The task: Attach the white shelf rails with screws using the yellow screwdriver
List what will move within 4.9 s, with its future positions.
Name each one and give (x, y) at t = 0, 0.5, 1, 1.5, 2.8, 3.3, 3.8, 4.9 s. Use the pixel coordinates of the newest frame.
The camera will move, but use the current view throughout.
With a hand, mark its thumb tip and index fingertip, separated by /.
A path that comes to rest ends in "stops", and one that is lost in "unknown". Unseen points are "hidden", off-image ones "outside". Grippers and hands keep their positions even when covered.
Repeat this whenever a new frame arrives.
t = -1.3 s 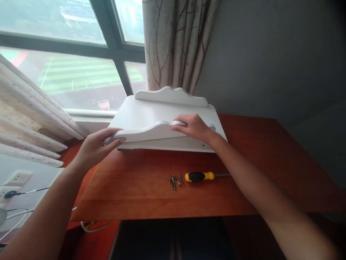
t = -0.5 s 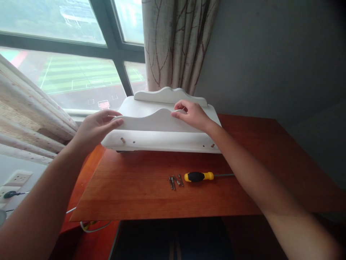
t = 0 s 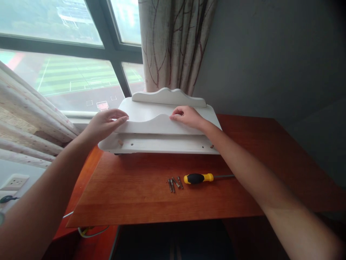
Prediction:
white scalloped shelf rail: (162, 125) (166, 132) stops
white scalloped shelf rail: (169, 97) (169, 97) (165, 96) (166, 97) (168, 94) (167, 105) (168, 106) (168, 109)
left hand: (129, 119)/(127, 119) (129, 115)/(128, 112) (144, 101)/(142, 96) (144, 102)/(143, 97) (141, 95)/(137, 89) (137, 105)/(134, 101) (137, 106)/(135, 103) (94, 128)/(89, 122)
right hand: (170, 118)/(173, 118) (179, 105)/(179, 103) (170, 96)/(168, 92) (170, 98)/(168, 94) (196, 100)/(200, 98) (196, 110)/(200, 109) (197, 111)/(200, 110) (232, 131)/(231, 125)

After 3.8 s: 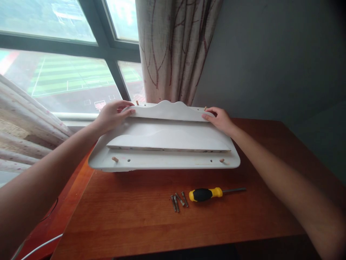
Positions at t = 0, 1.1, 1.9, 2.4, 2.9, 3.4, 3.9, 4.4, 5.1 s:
yellow and black screwdriver: (211, 193) (211, 193) (219, 194) (196, 184) stops
bunch of metal screws: (179, 201) (179, 201) (175, 194) (161, 189) (162, 193) stops
left hand: (135, 112)/(133, 107) (83, 140)/(79, 132) (180, 195)/(177, 192) (168, 192)/(165, 185) (197, 221)/(193, 227) (210, 215)/(202, 229) (211, 216)/(203, 229) (212, 216)/(202, 229) (210, 215)/(200, 227)
right hand: (202, 116)/(205, 114) (244, 139)/(241, 132) (223, 198)/(213, 191) (199, 187)/(190, 180) (211, 213)/(211, 222) (213, 206)/(217, 222) stops

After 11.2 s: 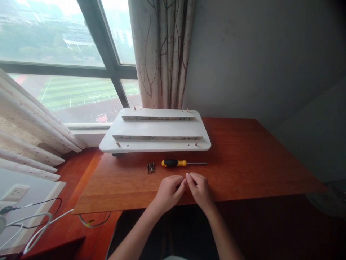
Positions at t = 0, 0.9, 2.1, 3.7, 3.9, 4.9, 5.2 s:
white scalloped shelf rail: (158, 116) (158, 116) (158, 116) (182, 105) (182, 101) (180, 104) (181, 104)
white shelf board: (157, 127) (158, 127) (180, 129) stops
left hand: (186, 181)/(180, 192) (112, 129)/(113, 131) (139, 126)/(138, 126) (157, 104)/(154, 103) (158, 99)/(154, 97) (158, 103)/(155, 103) unknown
right hand: (187, 175)/(190, 187) (205, 129)/(205, 126) (227, 129)/(227, 128) (211, 108)/(212, 108) (207, 105)/(208, 104) stops

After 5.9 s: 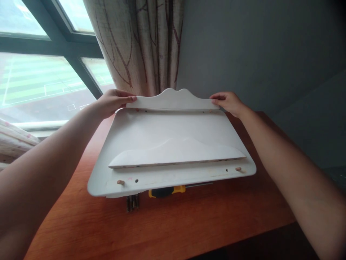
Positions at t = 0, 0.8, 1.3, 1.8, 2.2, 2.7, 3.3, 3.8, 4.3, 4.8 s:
left hand: (138, 101)/(136, 101) (138, 108)/(136, 101) (137, 109)/(136, 102) (138, 109)/(136, 103) (123, 113)/(122, 107) (116, 191)/(121, 184) (112, 187)/(117, 182) (117, 162)/(119, 159) (116, 169)/(115, 153) (113, 170)/(112, 157)
right hand: (210, 102)/(210, 99) (212, 106)/(212, 102) (211, 107)/(211, 103) (211, 108)/(209, 105) (223, 116)/(221, 109) (248, 171)/(241, 167) (249, 169)/(242, 163) (238, 153)/(234, 151) (243, 158)/(241, 153) (251, 155)/(246, 149)

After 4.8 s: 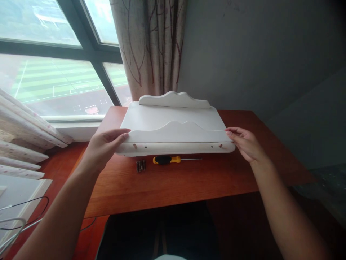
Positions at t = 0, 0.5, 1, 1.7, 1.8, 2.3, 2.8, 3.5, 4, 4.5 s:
white scalloped shelf rail: (177, 133) (177, 136) (177, 140) stops
left hand: (131, 135)/(128, 131) (131, 141)/(128, 133) (129, 146)/(128, 135) (129, 147)/(129, 138) (128, 146)/(129, 138) (128, 146)/(130, 139) stops
right hand: (227, 132)/(226, 131) (228, 136)/(225, 132) (228, 142)/(227, 136) (227, 144)/(225, 138) (227, 144)/(225, 138) (227, 144)/(225, 139) (228, 144)/(226, 139) (229, 139)/(229, 133) (228, 140)/(228, 135) (229, 142)/(228, 136)

